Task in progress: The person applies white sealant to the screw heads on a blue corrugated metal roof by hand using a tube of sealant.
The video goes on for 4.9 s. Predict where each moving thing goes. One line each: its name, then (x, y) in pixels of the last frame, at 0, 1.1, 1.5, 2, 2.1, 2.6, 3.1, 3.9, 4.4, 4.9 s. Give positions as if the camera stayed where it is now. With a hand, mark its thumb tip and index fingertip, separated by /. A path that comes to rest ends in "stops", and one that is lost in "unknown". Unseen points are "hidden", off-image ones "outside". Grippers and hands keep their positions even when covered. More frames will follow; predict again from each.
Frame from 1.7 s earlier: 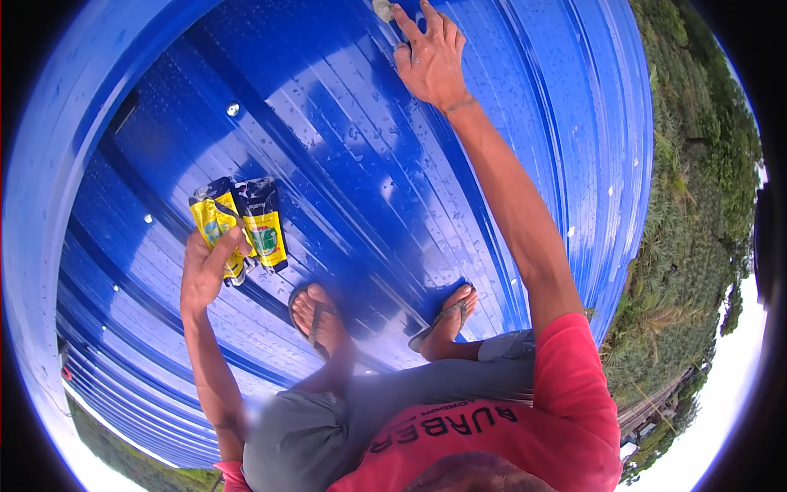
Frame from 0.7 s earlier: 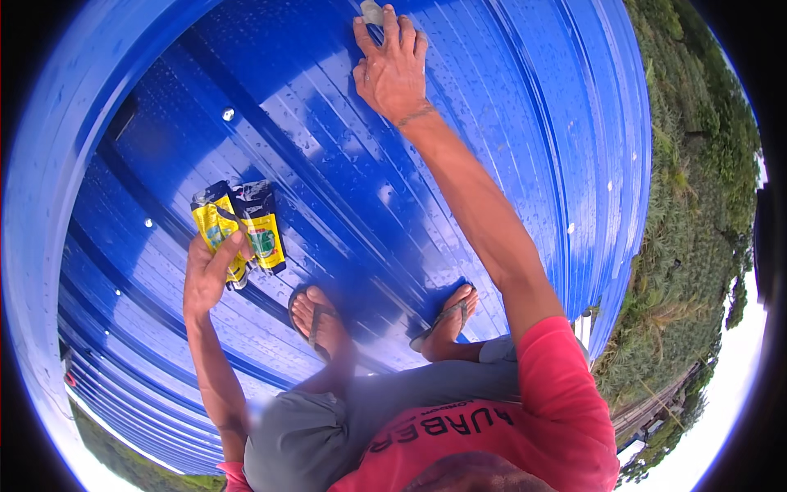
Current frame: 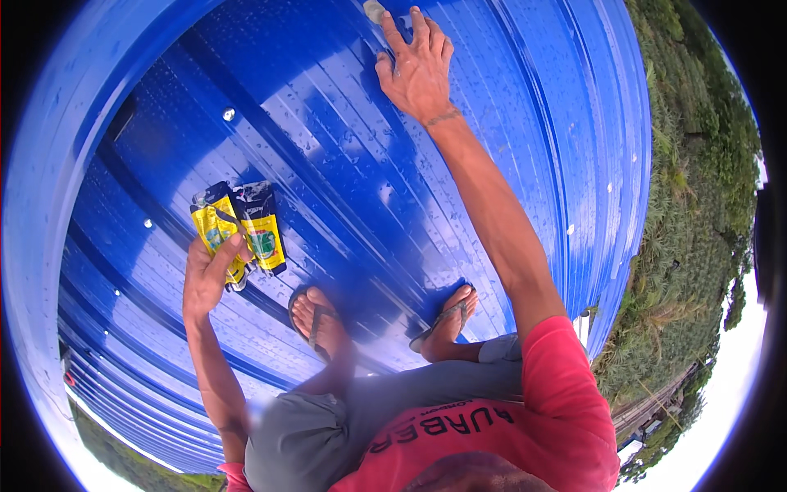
opened yellow sealant pouch: (220, 236) (261, 218) (254, 219) (264, 230) (263, 227) (259, 227) (241, 231) (230, 232) (237, 227) (239, 228)
left hand: (235, 234)/(243, 243) (255, 229)/(259, 230) (251, 227)/(240, 215) (267, 237)/(265, 227) (265, 235)/(263, 224) (261, 234)/(262, 219) (242, 234)/(230, 242) (228, 234)/(228, 244) (235, 229)/(230, 234) (237, 234)/(228, 231)
right hand: (384, 56)/(388, 17) (321, 170)/(302, 119) (337, 193)/(315, 148) (328, 227)/(289, 200) (329, 228)/(289, 207) (318, 224)/(283, 206) (311, 140)/(281, 123) (266, 116)/(231, 105) (269, 132)/(243, 106) (264, 113)/(236, 95)

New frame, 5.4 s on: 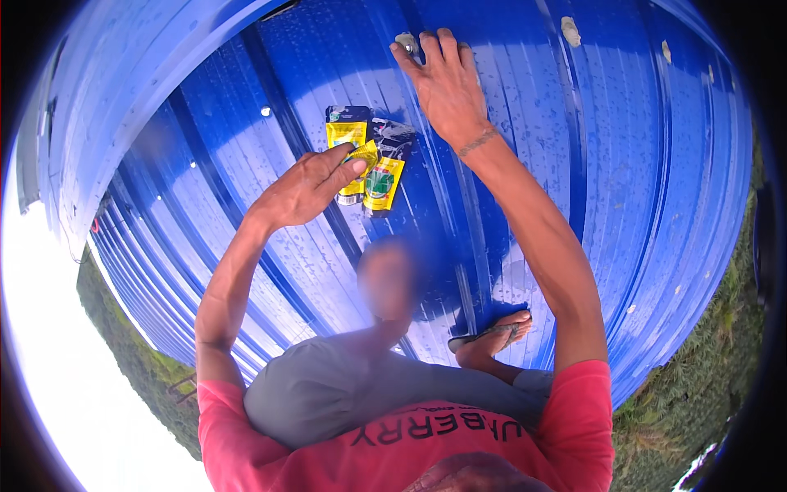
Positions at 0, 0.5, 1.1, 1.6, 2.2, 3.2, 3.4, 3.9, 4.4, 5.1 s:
opened yellow sealant pouch: (363, 156) (364, 156) (367, 153) (352, 151) (348, 154) (351, 151) (347, 151) stops
left hand: (367, 159)/(350, 165) (368, 160)/(352, 168) (370, 156)/(354, 159) (352, 156)/(345, 164) (350, 157)/(343, 169) (352, 158)/(342, 163) (349, 157)/(343, 162) stops
right hand: (422, 72)/(403, 45) (434, 62)/(415, 37) (407, 102)/(413, 56) (411, 76)/(404, 41) (412, 92)/(409, 52) (426, 92)/(414, 53) (416, 96)/(402, 57) (423, 92)/(421, 52) (405, 98)/(410, 54) (410, 97)/(408, 56)

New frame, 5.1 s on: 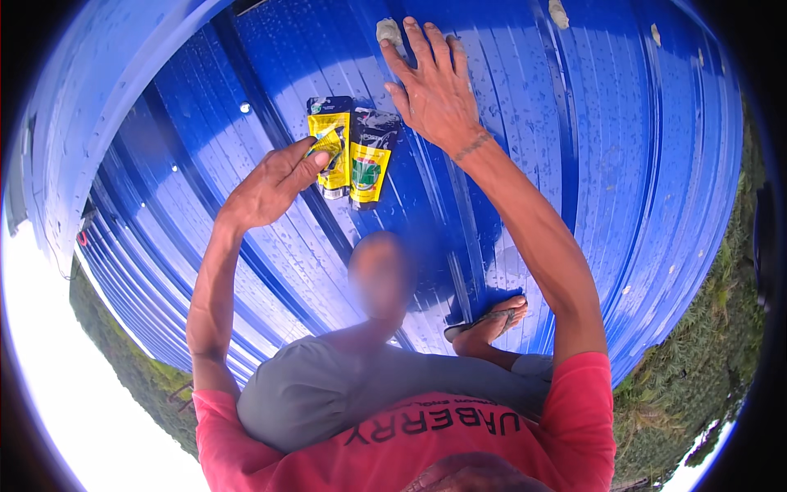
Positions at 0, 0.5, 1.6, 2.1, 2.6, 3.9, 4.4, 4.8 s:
opened yellow sealant pouch: (326, 145) (328, 144) hidden (96, 47) (100, 36) hidden (158, 78) (177, 226)
right hand: (393, 85)/(389, 43) (405, 82)/(405, 40) unknown

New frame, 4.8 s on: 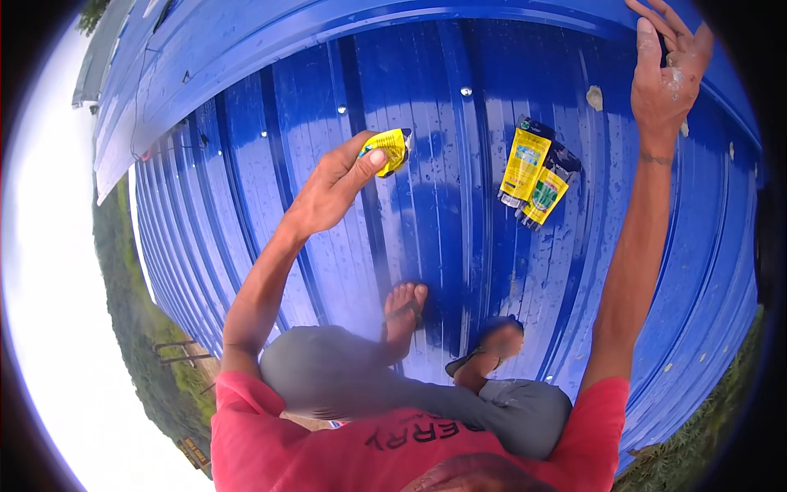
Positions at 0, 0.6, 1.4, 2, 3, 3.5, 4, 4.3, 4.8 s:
opened yellow sealant pouch: (385, 150) (390, 182) (384, 178) (370, 223) (360, 215) (353, 216) stops
left hand: (388, 154)/(391, 152) (391, 182)/(393, 184) (384, 182)/(376, 181) (368, 224)/(373, 231) (358, 215)/(370, 221) (349, 216)/(364, 222) stops

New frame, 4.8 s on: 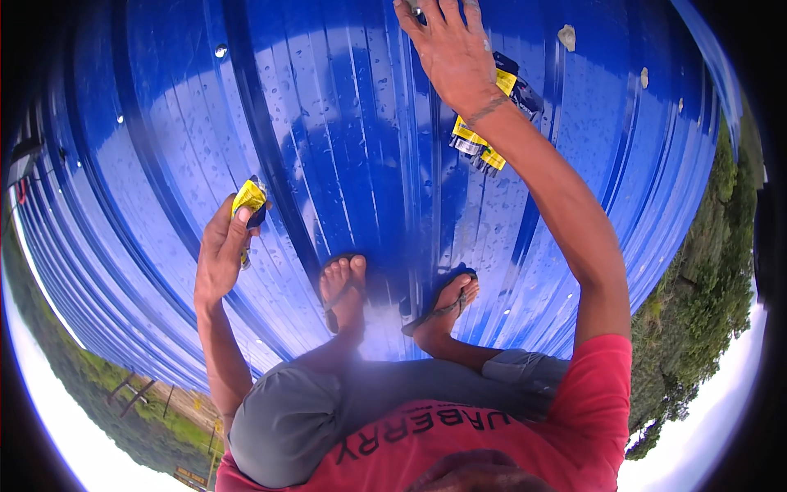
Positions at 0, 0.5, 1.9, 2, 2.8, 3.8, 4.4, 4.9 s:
right hand: (421, 35)/outside (438, 50)/(429, 5) (452, 47)/(422, 9) (453, 48)/(423, 9) (456, 47)/(424, 8) (442, 51)/(419, 8) (454, 56)/(425, 10) (444, 65)/(425, 18)

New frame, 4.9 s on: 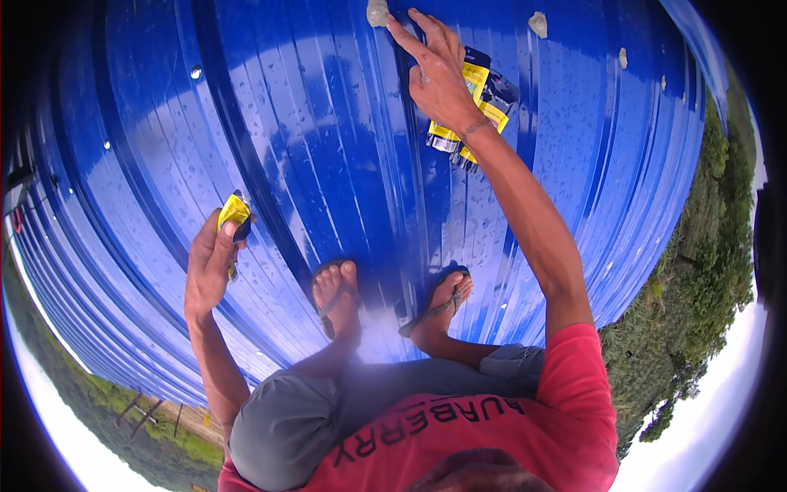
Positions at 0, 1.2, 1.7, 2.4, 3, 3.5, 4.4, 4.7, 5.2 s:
opened yellow sealant pouch: (234, 218) (228, 217) (230, 213) (230, 213) (238, 204) (605, 162) (589, 268) (596, 272) (588, 271)
left hand: (230, 221)/(248, 219) (225, 226)/(245, 213) (228, 221)/(246, 210) (229, 219)/(246, 211) (238, 208)/(254, 187) (604, 182)/(586, 173) (601, 281)/(575, 254) (605, 280)/(583, 263) (593, 278)/(576, 261)
right hand: (417, 65)/(393, 20) (402, 63)/(379, 17) (412, 60)/(396, 7) (410, 77)/(386, 32) (560, 122)/(537, 74) (692, 216)/(723, 205) (589, 296)/(614, 279) (584, 307)/(598, 281) (587, 301)/(592, 275)

